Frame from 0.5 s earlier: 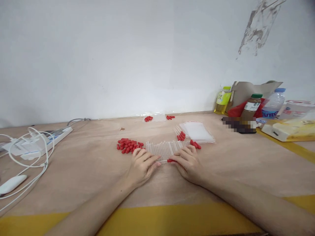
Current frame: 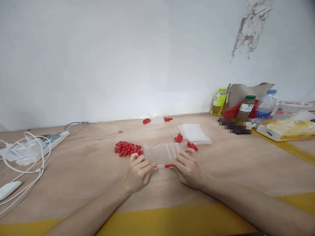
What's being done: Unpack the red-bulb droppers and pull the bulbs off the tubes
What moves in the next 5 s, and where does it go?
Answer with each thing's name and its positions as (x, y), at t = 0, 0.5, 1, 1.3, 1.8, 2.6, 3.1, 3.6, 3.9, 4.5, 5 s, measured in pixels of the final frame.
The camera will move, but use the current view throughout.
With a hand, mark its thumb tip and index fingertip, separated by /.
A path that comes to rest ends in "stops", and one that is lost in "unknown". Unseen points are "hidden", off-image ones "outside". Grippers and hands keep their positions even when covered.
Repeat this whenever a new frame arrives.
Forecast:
clear dropper tube: (159, 167) (160, 167) (147, 142) (147, 151) (150, 153) hidden hidden hidden hidden hidden hidden
red rubber bulb: (168, 166) (170, 167) (193, 135) (190, 140) (190, 143) hidden hidden hidden hidden hidden hidden
clear dropper tube: hidden hidden hidden hidden hidden hidden hidden (161, 152) (161, 162) (161, 166) (146, 145)
red rubber bulb: hidden hidden hidden hidden hidden hidden hidden (177, 152) (172, 161) (171, 166) (187, 138)
left hand: (155, 166)/(156, 167) (154, 167)/(156, 167) (142, 148)/(145, 144) (147, 151)/(149, 153) (154, 156)/(155, 154) (146, 155)/(148, 153) (145, 156)/(148, 154) (150, 159)/(152, 149) (157, 164)/(160, 163) (154, 166)/(156, 167) (141, 150)/(146, 144)
right hand: (172, 164)/(172, 166) (178, 167)/(173, 167) (195, 137)/(192, 134) (191, 140)/(191, 140) (193, 142)/(194, 143) (178, 138)/(180, 139) (177, 140)/(176, 136) (175, 152)/(174, 151) (171, 162)/(169, 160) (178, 163)/(173, 166) (190, 139)/(185, 136)

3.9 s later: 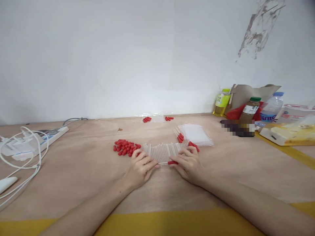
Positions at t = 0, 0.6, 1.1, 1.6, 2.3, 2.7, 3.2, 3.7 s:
clear dropper tube: (161, 163) (161, 168) (146, 145) (149, 153) hidden hidden hidden hidden
red rubber bulb: (172, 163) (172, 168) (189, 139) (192, 143) (192, 143) hidden hidden hidden
left hand: (157, 165)/(160, 164) (154, 167)/(156, 168) (141, 150)/(146, 144) (150, 155)/(153, 153) (158, 167)/(161, 155) (155, 166)/(158, 155) (150, 167)/(153, 154) (148, 161)/(151, 147)
right hand: (172, 163)/(169, 162) (178, 165)/(173, 167) (192, 141)/(186, 137) (193, 139)/(194, 140) (196, 136)/(197, 143) (183, 137)/(185, 140) (179, 139)/(181, 139) (178, 134)/(180, 135)

